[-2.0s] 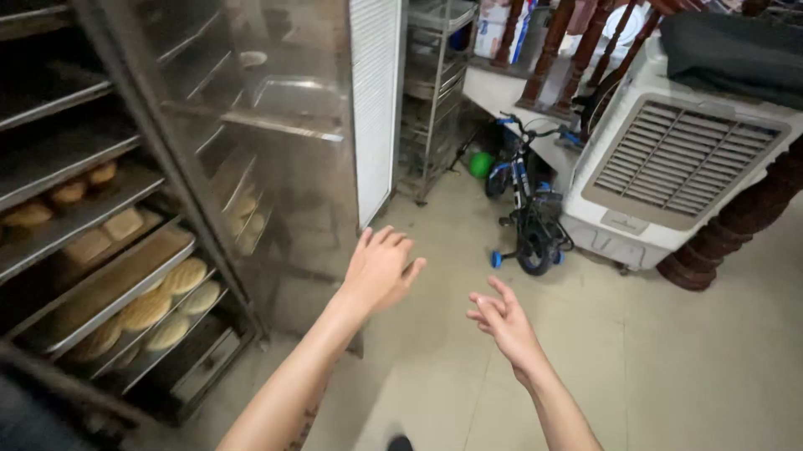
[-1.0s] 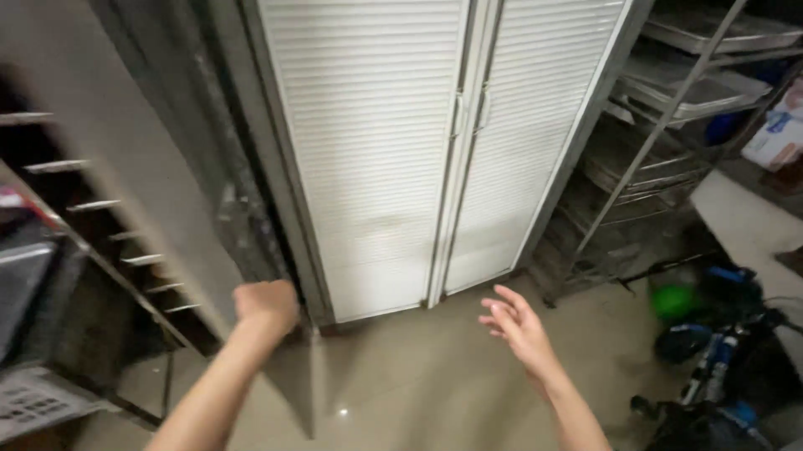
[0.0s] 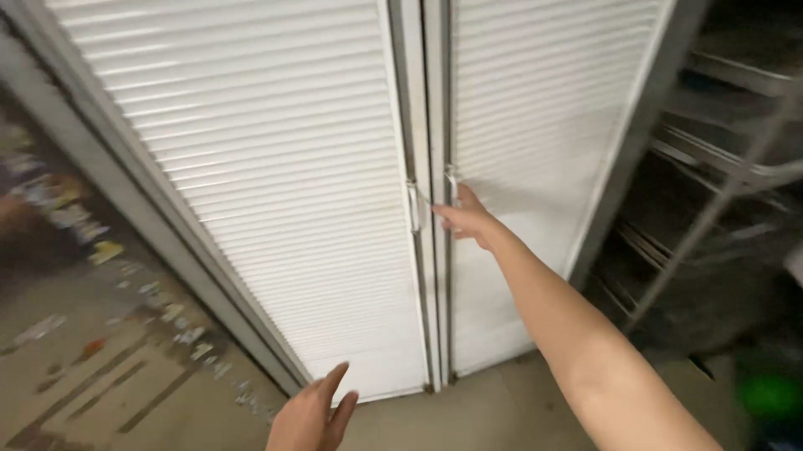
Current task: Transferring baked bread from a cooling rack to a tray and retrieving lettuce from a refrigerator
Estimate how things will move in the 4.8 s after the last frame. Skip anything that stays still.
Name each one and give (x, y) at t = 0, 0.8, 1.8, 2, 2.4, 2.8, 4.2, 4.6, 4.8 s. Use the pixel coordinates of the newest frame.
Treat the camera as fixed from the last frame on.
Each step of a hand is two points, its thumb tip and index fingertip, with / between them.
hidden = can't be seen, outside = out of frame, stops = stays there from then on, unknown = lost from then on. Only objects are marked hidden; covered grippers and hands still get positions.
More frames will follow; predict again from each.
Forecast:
white ribbed cabinet door: (533, 175) (747, 213) outside stops
perforated baguette baking pan: hidden (543, 19) (543, 19) (543, 19) (543, 16) (554, 21) (647, 135) (715, 235) (686, 213)
baguette roll: hidden (455, 10) (455, 10) (455, 10) (461, 10) (466, 22) (520, 166) (555, 283) (544, 284)
baguette roll: hidden outside outside outside outside outside (790, 143) outside outside
baguette roll: hidden (536, 2) (536, 2) (536, 2) outside (557, 11) (653, 167) (728, 291) (724, 295)
baguette roll: hidden hidden outside outside outside outside (727, 95) outside outside
baguette roll: hidden hidden outside outside outside outside (605, 97) (672, 201) (646, 181)
baguette roll: hidden hidden hidden hidden hidden outside (733, 37) outside outside
baguette roll: hidden hidden hidden hidden hidden outside (625, 55) (688, 132) (652, 119)
baguette roll: hidden hidden hidden hidden hidden hidden (672, 13) (758, 81) (713, 60)
baguette roll: hidden hidden hidden hidden hidden outside (531, 54) (562, 129) (526, 115)
baguette roll: hidden hidden hidden hidden hidden hidden (581, 14) (630, 77) (587, 58)
left hand: (354, 396)/(346, 365) (610, 342)/(590, 318) (556, 159)/(544, 149) (549, 75)/(534, 74) (510, 27)/(504, 46) (514, 54)/(502, 66) (491, 173)/(488, 203) (524, 302)/(521, 315) (504, 308)/(516, 312)
right hand: (433, 205)/(444, 190) outside (704, 221)/(731, 182) (715, 204)/(727, 162) (756, 175)/(761, 136) (710, 131)/(708, 105) outside/(742, 131) outside outside

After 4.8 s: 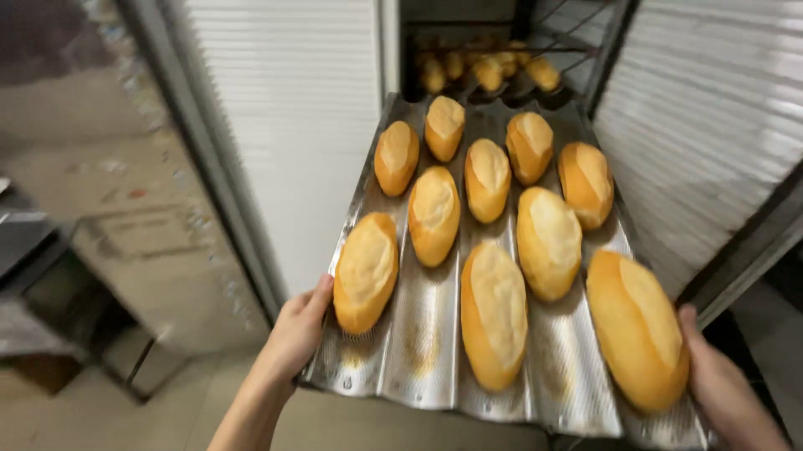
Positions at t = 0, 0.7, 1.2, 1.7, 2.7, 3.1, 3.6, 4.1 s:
perforated baguette baking pan: (489, 251) (486, 190) (318, 248) outside outside outside outside outside
baguette roll: (366, 272) (365, 218) (169, 320) outside outside outside outside outside
baguette roll: (636, 330) (647, 255) (463, 317) outside outside outside outside outside
baguette roll: (493, 313) (499, 261) (328, 340) outside outside outside outside outside
baguette roll: (548, 242) (556, 180) (381, 241) outside outside outside outside outside
baguette roll: (434, 215) (436, 158) (260, 233) outside outside outside outside outside
baguette roll: (586, 184) (595, 138) (426, 177) outside outside outside outside outside
baguette roll: (487, 179) (491, 136) (329, 188) outside outside outside outside outside
baguette roll: (529, 147) (533, 103) (371, 145) outside outside outside outside outside
baguette roll: (397, 157) (398, 121) (233, 178) outside outside outside outside outside
baguette roll: (444, 127) (446, 88) (284, 134) outside outside outside outside outside
left hand: (330, 278)/(356, 291) (329, 222)/(357, 237) (95, 341)/(146, 349) outside outside outside outside outside
right hand: (680, 309)/(649, 341) (692, 263)/(654, 280) (515, 304)/(495, 322) outside/(0, 440) outside outside outside outside

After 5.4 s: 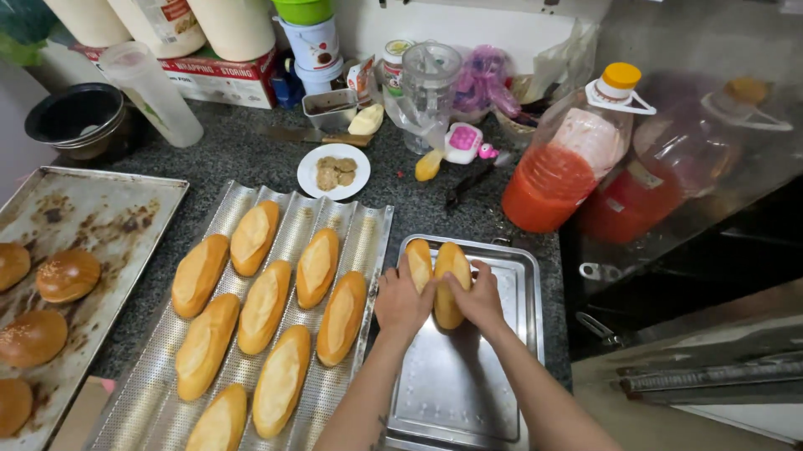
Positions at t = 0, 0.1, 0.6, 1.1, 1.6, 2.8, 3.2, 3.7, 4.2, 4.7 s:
baguette roll: (218, 423) (218, 423) (218, 423) (227, 419) (323, 328) (479, 290) stops
baguette roll: (281, 380) (281, 380) (281, 380) (277, 392) (423, 286) (510, 279) (516, 296) stops
baguette roll: (207, 346) (207, 346) (207, 346) (207, 346) (207, 346) (207, 346) (214, 333) (214, 318) (403, 361) (393, 386)
baguette roll: (341, 317) (341, 317) (341, 317) (341, 317) (341, 317) (341, 317) (336, 322) (356, 302) (437, 380) (434, 388)
left hand: (437, 283)/(404, 257) (430, 281)/(403, 254) (230, 336)/(208, 311) outside/(194, 401) (333, 359)/(289, 305) (278, 329)/(262, 303) (231, 360)/(185, 322) (234, 354)/(177, 312) (412, 393)/(386, 341) (304, 326)/(275, 295)
right hand: (447, 273)/(475, 264) (454, 269)/(476, 265) (432, 273)/(456, 253) (304, 370)/(250, 375) (410, 311)/(440, 258) (493, 281)/(514, 262) (364, 337)/(309, 321) (347, 341)/(366, 284) (434, 368)/(454, 358) (427, 337)/(454, 316)

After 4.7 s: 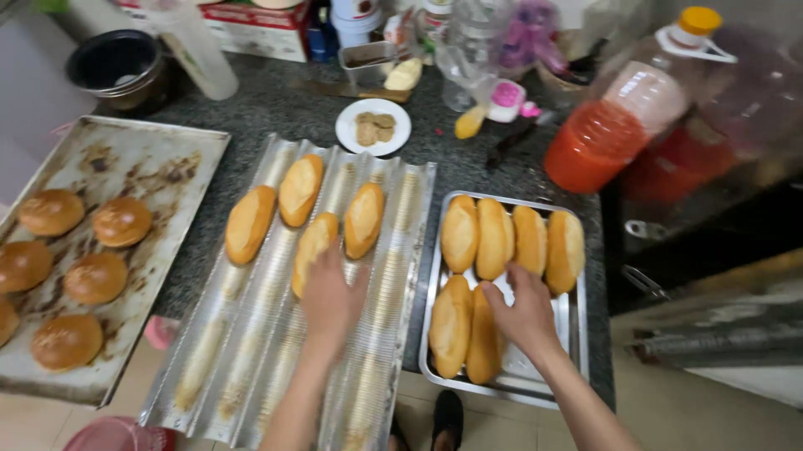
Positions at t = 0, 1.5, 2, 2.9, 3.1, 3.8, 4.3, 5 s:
baguette roll: (528, 241) (528, 241) (528, 241) (528, 241) (528, 241) (528, 241) (528, 241) (525, 224)
baguette roll: (565, 251) (565, 251) (565, 251) (565, 251) (565, 251) (565, 251) (565, 251) (563, 232)
baguette roll: (314, 251) (545, 329) (530, 347) (530, 347) (530, 347) (530, 347) (530, 347) (526, 353)
baguette roll: (364, 219) (581, 344) (566, 334) (566, 334) (566, 334) (566, 334) (566, 334) (565, 352)
baguette roll: (250, 223) (250, 223) (250, 223) (235, 210) (219, 222) (467, 248) (527, 279) (511, 280)
baguette roll: (300, 189) (300, 189) (300, 189) (296, 192) (297, 194) (537, 249) (556, 290) (553, 286)
left hand: (365, 269)/(336, 240) (566, 356)/(536, 298) (495, 306)/(479, 304) (254, 234)/(207, 209) (238, 238)/(186, 220) (477, 272)/(441, 225) (541, 289)/(503, 262) (429, 306)/(429, 310)
right hand: (483, 283)/(506, 266) (571, 335)/(583, 335) (587, 317)/(610, 303) (307, 198)/(278, 184) (302, 197)/(282, 196) (531, 230)/(562, 229) (568, 258)/(589, 265) (591, 313)/(575, 329)

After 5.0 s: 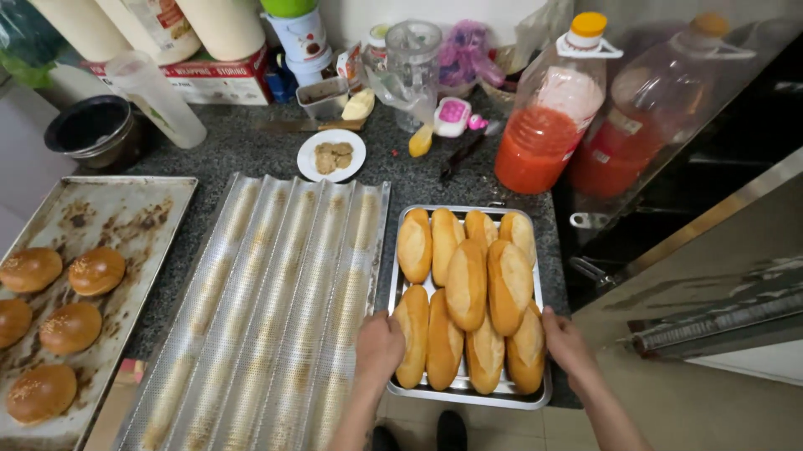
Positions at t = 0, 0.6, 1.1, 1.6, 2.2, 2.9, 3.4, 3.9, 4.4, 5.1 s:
baguette roll: (414, 246) (414, 245) (394, 244) (39, 425) outside outside outside outside outside outside
baguette roll: (445, 243) (446, 241) (435, 232) (152, 339) outside outside outside outside outside outside
baguette roll: (479, 229) (480, 229) (471, 210) (183, 293) outside outside outside outside outside outside
baguette roll: (517, 233) (518, 232) (514, 211) (225, 285) outside outside outside outside outside outside
baguette roll: (410, 336) (414, 336) (400, 355) outside outside outside outside outside outside outside
baguette roll: (444, 341) (452, 346) (422, 385) outside outside hidden outside outside outside outside
baguette roll: (484, 355) (492, 354) (488, 364) outside outside outside outside outside outside outside
baguette roll: (524, 350) (534, 347) (538, 341) outside outside outside outside outside outside outside
baguette roll: (465, 284) (472, 282) (454, 294) outside hidden hidden outside outside outside outside
baguette roll: (508, 286) (515, 284) (506, 290) outside outside hidden outside outside outside outside
stainless steel serving tray: (467, 307) (472, 306) (470, 303) outside outside outside outside outside outside outside
left hand: (389, 320)/(392, 324) (392, 310)/(393, 321) (374, 309)/(393, 327) outside outside outside outside outside outside outside
right hand: (547, 308)/(538, 327) (559, 297)/(537, 315) (533, 277)/(492, 291) (324, 374)/(293, 393) outside outside outside outside outside outside

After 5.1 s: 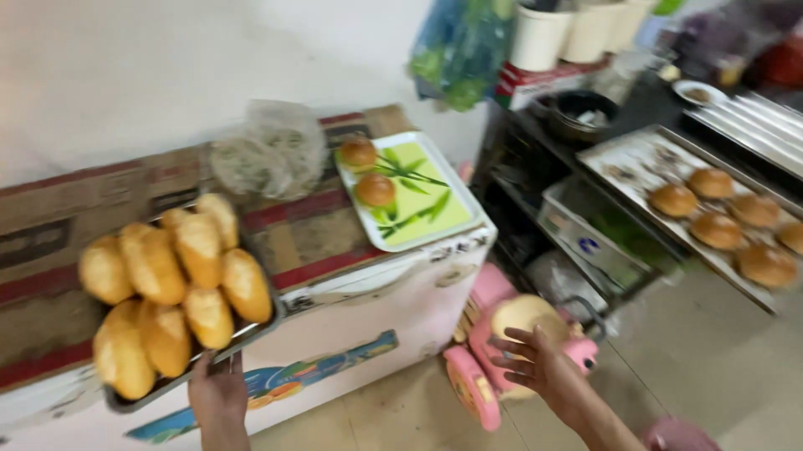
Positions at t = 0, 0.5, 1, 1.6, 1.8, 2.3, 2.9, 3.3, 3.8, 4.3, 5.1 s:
baguette roll: (105, 269) hidden hidden hidden hidden (394, 310) hidden hidden hidden hidden hidden
baguette roll: (123, 351) hidden hidden hidden hidden (389, 400) hidden hidden hidden hidden hidden
baguette roll: (166, 336) hidden hidden hidden hidden (403, 378) hidden hidden hidden hidden hidden
baguette roll: (210, 316) hidden hidden hidden hidden (417, 348) hidden hidden hidden hidden hidden
baguette roll: (154, 263) hidden hidden hidden hidden (415, 280) hidden hidden hidden hidden hidden
baguette roll: (198, 248) hidden hidden hidden hidden (422, 265) hidden hidden hidden hidden hidden
stainless steel serving tray: (182, 304) (228, 285) (228, 285) (228, 285) (228, 285) (228, 285) (228, 285) hidden hidden hidden hidden
green bamboo-print tray: (408, 190) (408, 190) (408, 190) (408, 190) (408, 190) (408, 190) (406, 191) (397, 184) (602, 173) outside outside
burger bun with lettuce: (374, 190) (374, 190) (374, 190) (374, 190) (374, 190) (374, 190) (378, 191) (372, 180) (582, 155) outside outside
burger bun with lettuce: (358, 153) (358, 153) (358, 153) (358, 153) (358, 153) (358, 153) (362, 154) (359, 152) (557, 99) outside outside
left hand: (213, 351)/(201, 339) (497, 356)/(489, 335) outside outside (767, 355)/(745, 340) (567, 324)/(556, 315) (436, 233)/(434, 236) (429, 208)/(415, 208) (647, 239)/(626, 222) outside outside
right hand: (536, 325)/(502, 331) (720, 395)/(679, 386) outside outside outside outside/(761, 301) (727, 255)/(694, 256) (748, 254)/(713, 254) outside outside outside

